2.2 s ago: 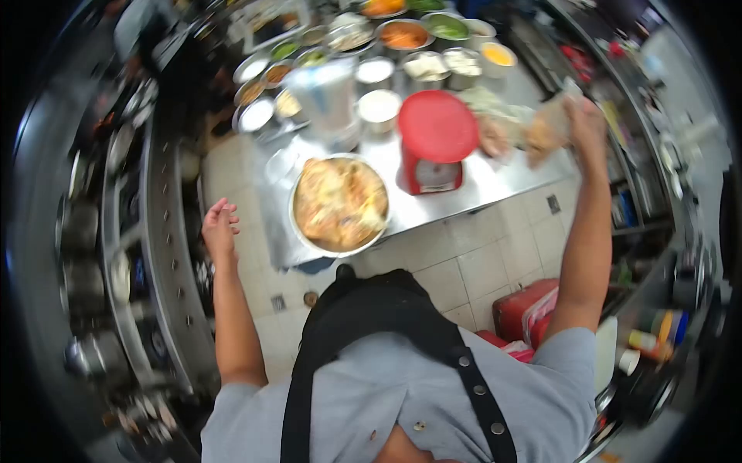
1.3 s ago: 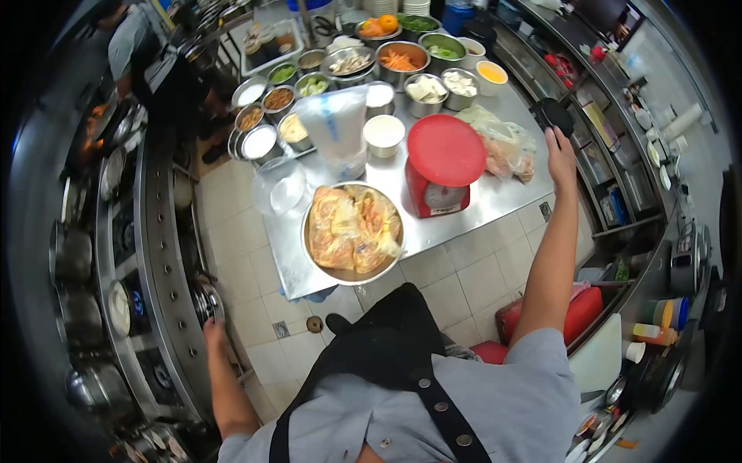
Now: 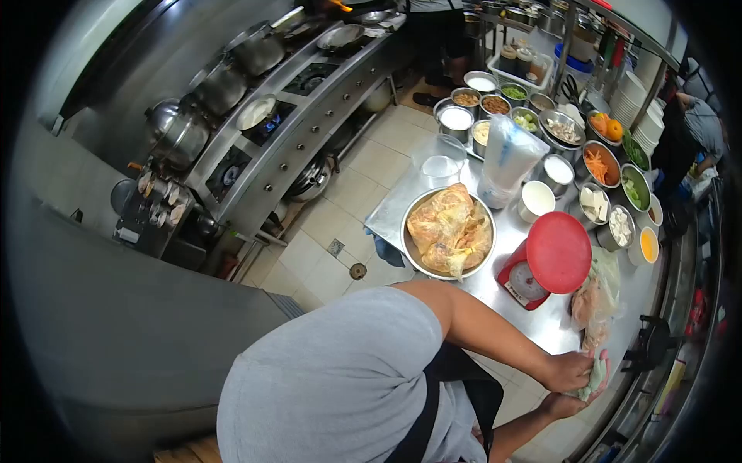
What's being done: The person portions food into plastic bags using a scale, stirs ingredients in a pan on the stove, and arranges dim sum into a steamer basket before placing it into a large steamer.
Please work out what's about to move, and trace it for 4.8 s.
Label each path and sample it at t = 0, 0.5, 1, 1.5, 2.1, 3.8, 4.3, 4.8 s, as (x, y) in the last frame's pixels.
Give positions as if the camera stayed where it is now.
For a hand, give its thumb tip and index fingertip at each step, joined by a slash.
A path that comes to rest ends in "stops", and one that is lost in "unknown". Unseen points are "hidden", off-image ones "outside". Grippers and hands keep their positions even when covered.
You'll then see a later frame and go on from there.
light green cloth: (596, 375) (667, 339) hidden hidden hidden hidden hidden hidden
left hand: (587, 387)/(600, 374) (547, 320)/(555, 315) (276, 188)/(278, 185) (209, 190)/(210, 192) (242, 161)/(245, 164) (246, 245)/(251, 248) unknown
right hand: (584, 378)/(595, 356) (670, 333)/(683, 337) (528, 182)/(545, 153) (247, 141)/(251, 134) (255, 114)/(257, 116) (271, 109)/(272, 109) unknown

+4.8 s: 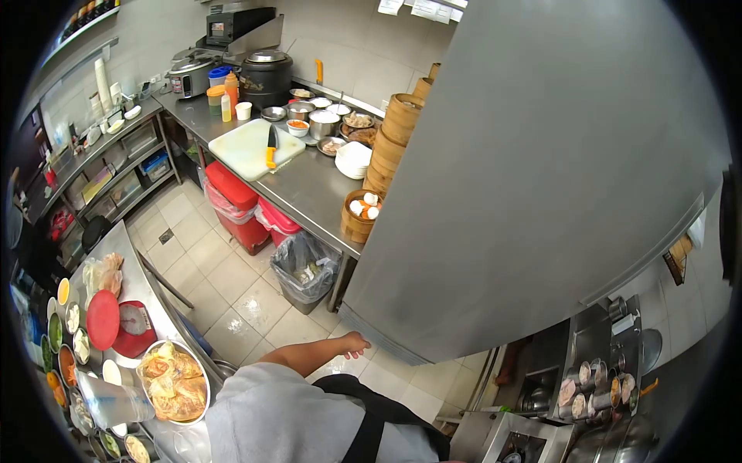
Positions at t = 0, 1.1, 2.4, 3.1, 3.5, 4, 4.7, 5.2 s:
bamboo basket with three dumplings: (363, 212) (363, 212) (345, 189) (292, 173) (294, 179) (292, 175) (296, 180) (296, 182)

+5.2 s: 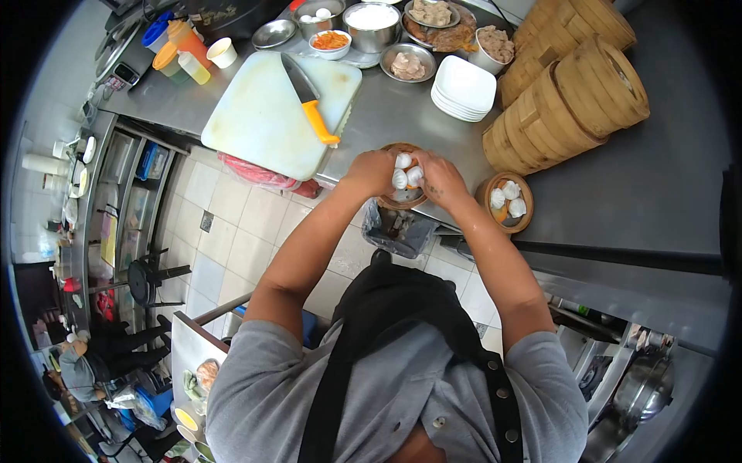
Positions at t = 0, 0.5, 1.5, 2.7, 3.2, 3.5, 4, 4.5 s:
bamboo basket with three dumplings: (402, 177) (403, 176) (556, 365) (596, 442) (637, 438) (652, 426) (646, 405) (658, 410)
domed steel steamer lid: hidden hidden hidden (659, 403) (666, 398) (677, 388) (676, 389) (668, 394)
left hand: (389, 192)/(393, 158) (389, 188)/(397, 156) (572, 360)/(581, 349) (670, 408)/(673, 402) unknown
right hand: (421, 178)/(414, 155) (427, 187)/(434, 186) (557, 389)/(552, 390) (588, 455)/(586, 453) (626, 451)/(623, 451) (641, 440)/(638, 440) (640, 411)/(638, 413) (652, 431)/(648, 435)

